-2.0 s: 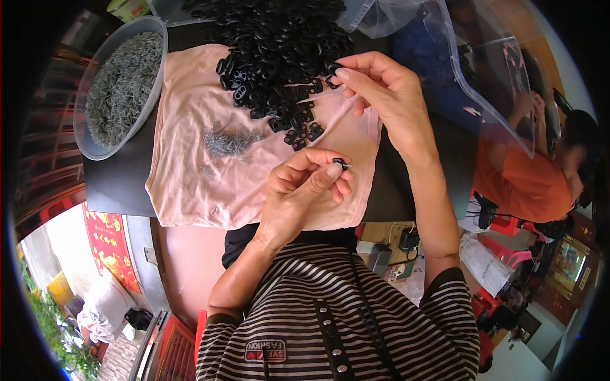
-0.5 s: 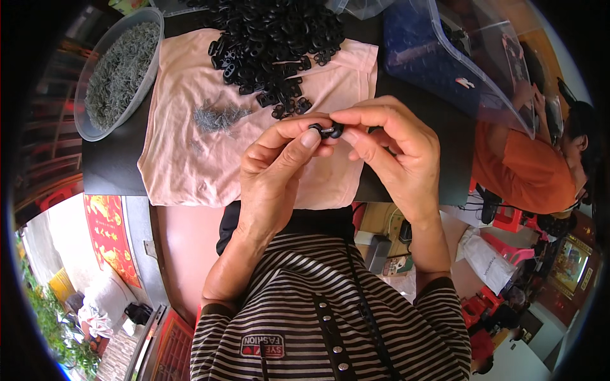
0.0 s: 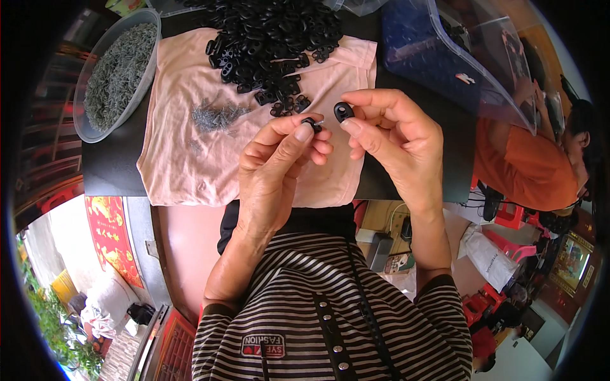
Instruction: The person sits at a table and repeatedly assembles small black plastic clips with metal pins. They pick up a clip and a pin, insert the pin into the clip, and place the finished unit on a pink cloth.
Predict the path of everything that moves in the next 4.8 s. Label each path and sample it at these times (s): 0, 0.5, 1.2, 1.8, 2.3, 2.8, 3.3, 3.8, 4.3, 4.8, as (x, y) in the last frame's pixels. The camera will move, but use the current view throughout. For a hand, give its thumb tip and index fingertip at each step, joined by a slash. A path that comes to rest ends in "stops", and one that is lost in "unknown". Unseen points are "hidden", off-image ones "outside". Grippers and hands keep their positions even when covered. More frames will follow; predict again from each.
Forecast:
small black clip insert with metal spring: (311, 124) (308, 125) (318, 126) (316, 110) (318, 108) (321, 112) (319, 110) (319, 111) (316, 112) (331, 121)
black oval clip housing: (343, 112) (341, 118) (351, 104) (329, 98) (334, 96) (333, 98) (327, 102) (325, 106) (319, 110) (332, 114)
left hand: (298, 131)/(313, 118) (296, 131)/(310, 119) (309, 133)/(316, 126) (311, 118)/(315, 109) (312, 116)/(316, 107) (316, 122)/(321, 112) (311, 119)/(320, 111) (313, 122)/(324, 112) (305, 122)/(321, 117) (311, 128)/(315, 104)
right hand: (353, 126)/(349, 99) (347, 128)/(342, 101) (361, 108)/(356, 97) (342, 102)/(331, 90) (346, 102)/(339, 87) (347, 108)/(343, 87) (344, 111)/(339, 88) (342, 115)/(336, 94) (336, 120)/(329, 98) (338, 136)/(339, 102)

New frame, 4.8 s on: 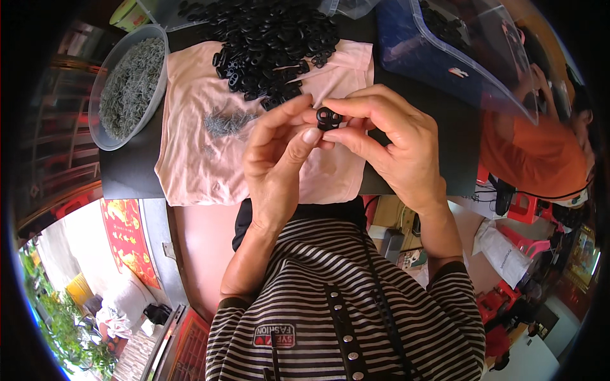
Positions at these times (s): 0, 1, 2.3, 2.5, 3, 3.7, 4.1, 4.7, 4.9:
small black clip insert with metal spring: (328, 123) (482, 38) hidden hidden hidden hidden hidden hidden hidden
black oval clip housing: (328, 116) (481, 35) hidden hidden hidden hidden hidden hidden hidden
small black clip insert: hidden hidden (302, 106) (294, 131) (301, 159) (305, 152) (278, 136) (299, 134) (302, 135)
small metal spring pin: hidden hidden hidden hidden hidden hidden (290, 129) (308, 136) (310, 134)
left hand: (310, 131)/(313, 108) (329, 139)/(335, 119) (297, 122)/(299, 104) (288, 138)/(289, 122) (292, 165)/(298, 153) (301, 161)/(300, 137) (276, 143)/(275, 127) (289, 142)/(300, 134) (292, 140)/(302, 133)
right hand: (336, 136)/(333, 105) (481, 51)/(483, 33) (318, 105)/(315, 104) (308, 133)/(303, 130) (243, 100)/(242, 95) (251, 96)/(254, 91) (307, 127)/(309, 116) (324, 138)/(330, 128) (325, 135)/(333, 127)

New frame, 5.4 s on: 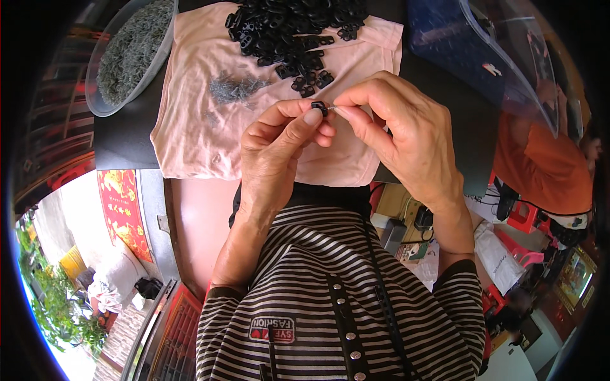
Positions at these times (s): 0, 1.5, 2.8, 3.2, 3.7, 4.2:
small black clip insert: (319, 108) (321, 105) (318, 103) (310, 90) (320, 99) (351, 110)
small metal spring pin: (331, 108) (331, 108) (329, 107) (322, 91) (332, 98) (362, 113)
black oval clip housing: hidden hidden hidden (337, 62) (371, 90) (406, 112)
left hand: (308, 113)/(318, 107) (315, 110)/(325, 108) (313, 108)/(318, 103) (304, 96)/(312, 91) (313, 107)/(319, 97) (343, 118)/(349, 110)
right hand: (348, 110)/(355, 103) (345, 111)/(342, 104) (302, 42)/(310, 34) (352, 63)/(342, 57) (376, 104)/(369, 87) (410, 123)/(401, 101)

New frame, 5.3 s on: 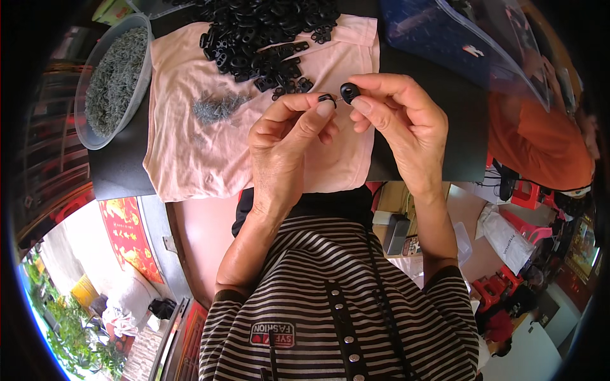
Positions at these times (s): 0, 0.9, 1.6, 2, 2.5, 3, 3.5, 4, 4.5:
small black clip insert: (327, 99) (324, 97) (330, 95) (333, 99) (342, 116) (337, 122) (536, 41) hidden hidden
black oval clip housing: (350, 93) (336, 94) (334, 94) (335, 95) (344, 112) (338, 120) (535, 38) hidden hidden
small black clip insert: hidden hidden hidden hidden hidden hidden hidden (322, 34) (329, 51)
left hand: (322, 106)/(326, 102) (319, 106)/(324, 99) (318, 105)/(332, 103) (310, 98)/(328, 95) (331, 131)/(329, 93) (326, 133)/(330, 110) (334, 119)/(334, 86) (335, 118)/(339, 96) (322, 107)/(323, 81)
right hand: (364, 101)/(357, 80) (354, 102)/(344, 80) (347, 106)/(342, 81) (339, 115)/(347, 79) (351, 132)/(354, 98) (347, 132)/(346, 110) (531, 53)/(536, 39) (339, 45)/(343, 34) (344, 53)/(338, 46)

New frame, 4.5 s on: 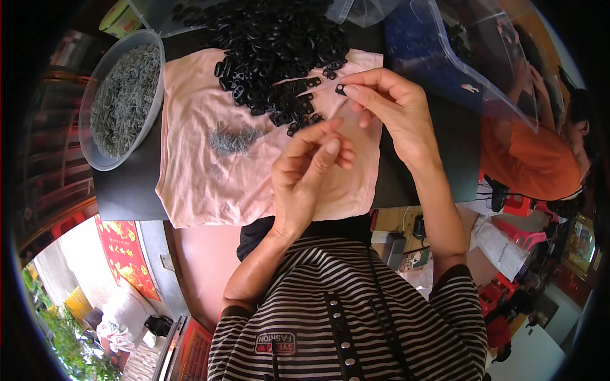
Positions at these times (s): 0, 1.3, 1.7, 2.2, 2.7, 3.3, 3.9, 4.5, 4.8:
small black clip insert: (341, 90) (310, 194) (295, 155) (325, 152) (326, 152) (334, 154) (335, 153) (332, 152) (319, 148)
small metal spring pin: hidden hidden (306, 139) (334, 151) (333, 157) (342, 155) (346, 154) (343, 152) (329, 147)
black oval clip housing: hidden hidden hidden hidden hidden hidden hidden (303, 59) (329, 97)
left hand: (336, 145)/(336, 119) (308, 197)/(310, 187) (286, 163)/(302, 149) (314, 155)/(328, 148) (322, 157)/(333, 153) (330, 157)/(340, 152) (334, 158)/(340, 147) (330, 158)/(337, 147) (314, 153)/(324, 144)
right hand: (356, 93)/(350, 85) (247, 110)/(247, 105) (319, 139)/(315, 128) (347, 149)/(342, 139) (346, 156)/(343, 148) (356, 153)/(351, 145) (316, 61)/(312, 47) (314, 69)/(311, 54) (337, 106)/(341, 89)

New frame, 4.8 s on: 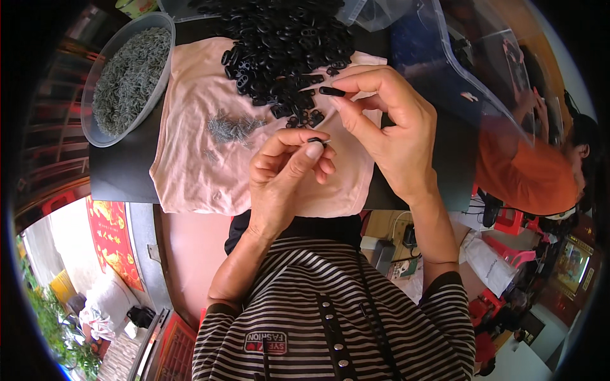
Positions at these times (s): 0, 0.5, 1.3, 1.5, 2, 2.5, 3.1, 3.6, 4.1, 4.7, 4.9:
small black clip insert: (316, 141) (317, 134) (310, 136) (308, 134) (311, 136) (313, 137) (315, 141) (324, 146) (330, 144) (340, 136) (348, 146)
black oval clip housing: (332, 91) (346, 133) (333, 131) (332, 131) (329, 135) (331, 135) (328, 141) (334, 146) (335, 147) (342, 135) (351, 139)
left hand: (312, 146)/(323, 138) (313, 144)/(319, 127) (303, 144)/(312, 129) (303, 143)/(313, 129) (306, 144)/(315, 133) (309, 146)/(314, 132) (311, 150)/(317, 135) (319, 154)/(324, 138) (319, 149)/(329, 138) (323, 142)/(341, 127) (331, 155)/(332, 125)
right hand: (339, 101)/(344, 84) (355, 144)/(356, 123) (342, 147)/(339, 117) (337, 145)/(337, 114) (338, 148)/(332, 119) (342, 149)/(333, 122) (340, 153)/(334, 126) (345, 156)/(337, 133) (347, 155)/(339, 132) (347, 152)/(352, 122) (355, 157)/(359, 127)

